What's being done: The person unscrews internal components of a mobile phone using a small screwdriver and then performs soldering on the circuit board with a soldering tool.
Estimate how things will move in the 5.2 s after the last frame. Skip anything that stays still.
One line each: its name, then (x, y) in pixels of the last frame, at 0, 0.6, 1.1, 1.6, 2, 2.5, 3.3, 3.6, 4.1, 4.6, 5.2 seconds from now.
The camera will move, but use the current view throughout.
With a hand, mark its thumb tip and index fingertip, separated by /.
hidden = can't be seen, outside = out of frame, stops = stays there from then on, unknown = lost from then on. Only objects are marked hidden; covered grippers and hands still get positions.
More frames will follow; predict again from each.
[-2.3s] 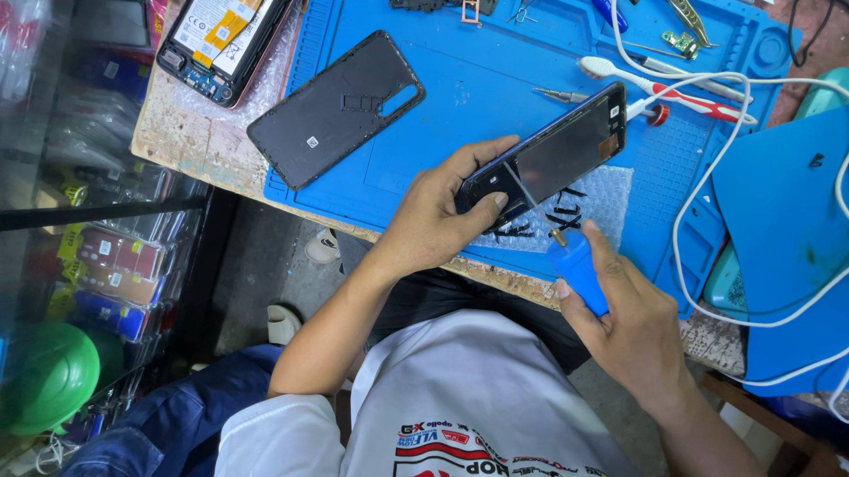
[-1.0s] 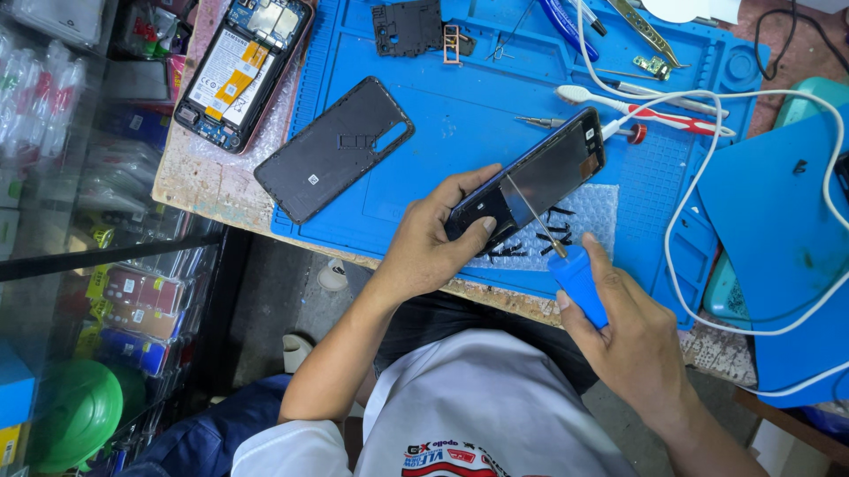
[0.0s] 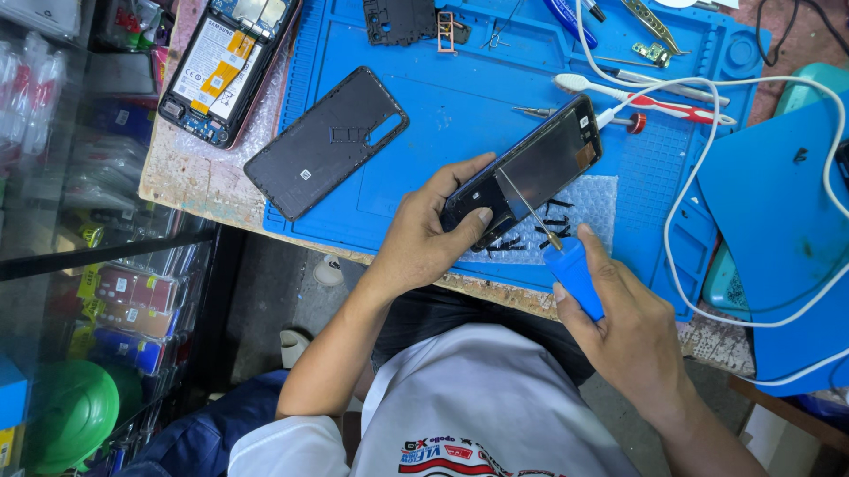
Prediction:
blue rotary tool with thin metal rod: (573, 274) (572, 270) (566, 278) (565, 276) (570, 272) (569, 272) (571, 269) (579, 265) stops
right hand: (559, 290)/(585, 226) (557, 289)/(583, 223) (552, 295)/(574, 230) (551, 294)/(575, 227) (554, 291)/(580, 224) (554, 290)/(581, 224) (557, 287)/(585, 222) (567, 282)/(592, 216) (568, 281)/(596, 216) (570, 282)/(599, 216) (568, 278)/(596, 209)

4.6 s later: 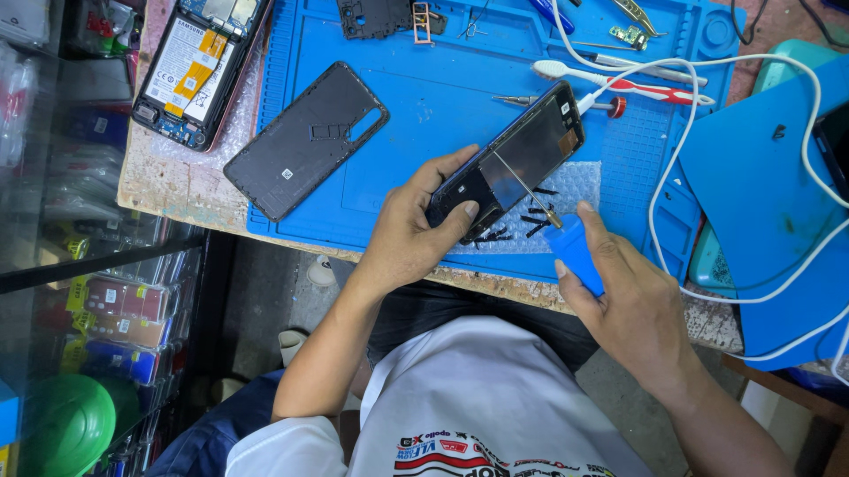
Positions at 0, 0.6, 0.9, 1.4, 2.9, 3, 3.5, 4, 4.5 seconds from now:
black phone with back cover removed: (508, 159) (508, 160) (507, 158) (507, 157) (482, 116) stops
blue rotary tool with thin metal rod: (574, 252) (571, 246) (571, 245) (573, 243) (612, 287) (625, 286) (540, 307) (530, 298) (533, 305)
left hand: (473, 208)/(475, 152) (474, 206)/(475, 150) (474, 205)/(474, 150) (473, 207)/(472, 149) (378, 148)/(385, 148) (395, 175)/(396, 175) (519, 211)/(528, 207) (500, 166)/(507, 166) (484, 172)/(492, 171)
right hand: (561, 270)/(586, 202) (559, 266)/(583, 196) (558, 264)/(583, 195) (559, 257)/(587, 188) (590, 306)/(596, 230) (599, 305)/(608, 232) (559, 310)/(518, 243) (553, 292)/(505, 238) (557, 309)/(505, 240)

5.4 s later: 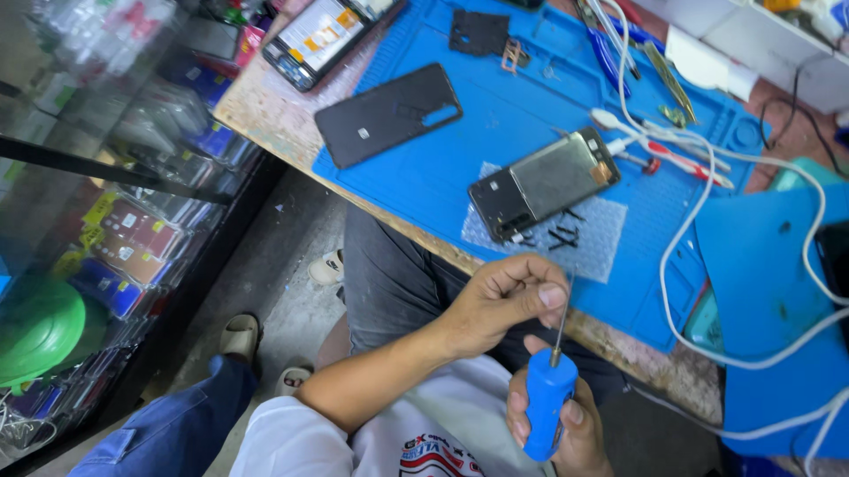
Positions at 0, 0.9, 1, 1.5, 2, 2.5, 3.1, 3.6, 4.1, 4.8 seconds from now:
black phone with back cover removed: (544, 184) (544, 184) (544, 184) (551, 159) (545, 162) (543, 168) stops
blue rotary tool with thin metal rod: (547, 399) (545, 422) (596, 393) (619, 271) (624, 264) (640, 257) (634, 254) (621, 257) (624, 247) (633, 248)
left hand: (553, 293)/(560, 296) (458, 183)/(470, 191) (503, 205)/(490, 174) (518, 214)/(505, 152) (512, 188)/(511, 160) (510, 198)/(508, 170) stops
right hand: (577, 409)/(532, 341) (556, 429)/(544, 364) (594, 399)/(594, 341) (600, 288)/(635, 239) (608, 279)/(643, 229) (621, 273)/(655, 221) (617, 269)/(651, 217) (603, 272)/(636, 220) (606, 262)/(638, 211) (612, 261)/(646, 211)

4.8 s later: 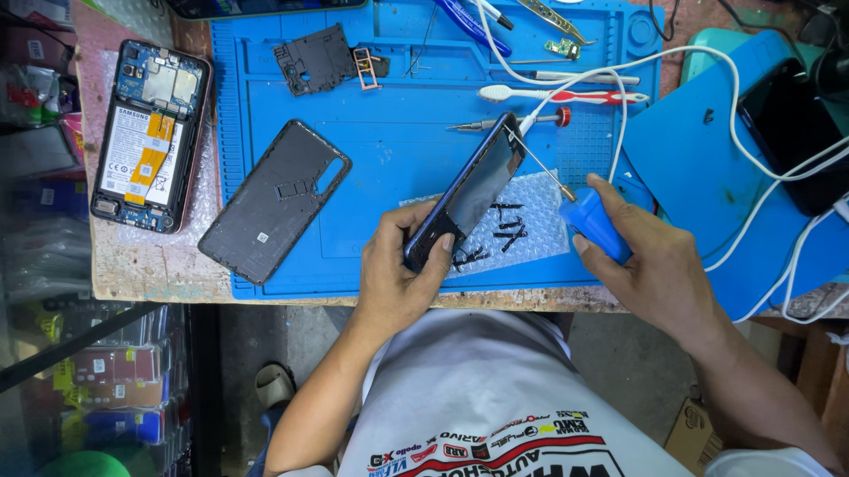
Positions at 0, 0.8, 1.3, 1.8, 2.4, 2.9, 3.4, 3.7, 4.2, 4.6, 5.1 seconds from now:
blue rotary tool with thin metal rod: (594, 224) (574, 247) (573, 250) (562, 255) (582, 238) (601, 220) (593, 221) (590, 219) (579, 224) (575, 231) (567, 215)
left hand: (448, 239)/(429, 209) (446, 238)/(426, 209) (448, 240)/(427, 211) (445, 239)/(425, 208) (445, 236)/(425, 207) (451, 242)/(431, 214) (452, 242)/(431, 213) (452, 242)/(429, 212) (451, 240)/(427, 212) (450, 239)/(427, 208) (448, 235)/(420, 194)
right hand: (578, 244)/(594, 177) (563, 268)/(571, 199) (562, 273)/(568, 205) (555, 279)/(561, 210) (568, 255)/(580, 193) (584, 234)/(600, 172) (573, 233)/(590, 174) (572, 233)/(585, 174) (563, 239)/(574, 181) (558, 242)/(569, 186) (550, 229)/(565, 174)

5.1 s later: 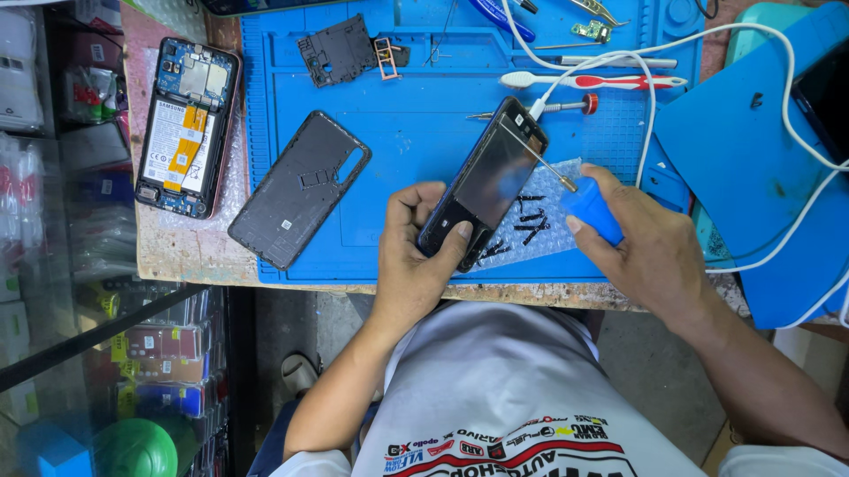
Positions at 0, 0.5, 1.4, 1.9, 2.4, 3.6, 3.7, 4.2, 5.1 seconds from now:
blue rotary tool with thin metal rod: (590, 209) (587, 208) (585, 209) (584, 208) (581, 214) (600, 211) (599, 212) (587, 224) (573, 242)
right hand: (572, 224)/(589, 166) (569, 225)/(584, 167) (566, 226)/(581, 169) (567, 224)/(583, 166) (564, 230)/(576, 172) (584, 227)/(596, 166) (581, 229)/(592, 168) (569, 242)/(579, 185) (559, 264)/(562, 203)

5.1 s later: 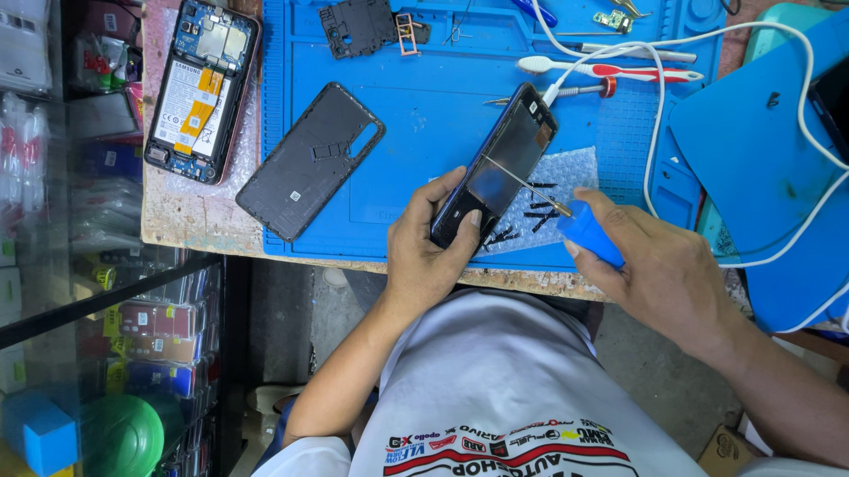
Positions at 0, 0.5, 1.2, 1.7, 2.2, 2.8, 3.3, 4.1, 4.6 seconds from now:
blue rotary tool with thin metal rod: (589, 233) (583, 242) (579, 246) (585, 232) (574, 231) (568, 240) (566, 242) (593, 243) (534, 276)
left hand: (476, 216)/(458, 173) (476, 215)/(458, 172) (477, 214)/(457, 171) (477, 215)/(456, 172) (475, 212)/(456, 170) (475, 212)/(454, 168) (474, 212)/(455, 167) (473, 220)/(448, 173) (455, 181)/(465, 172)
right hand: (572, 255)/(580, 192) (566, 262)/(573, 201) (562, 267)/(568, 206) (567, 251)/(577, 192) (556, 249)/(567, 191) (551, 256)/(559, 201) (550, 259)/(556, 204) (572, 261)/(577, 206) (524, 273)/(511, 225)

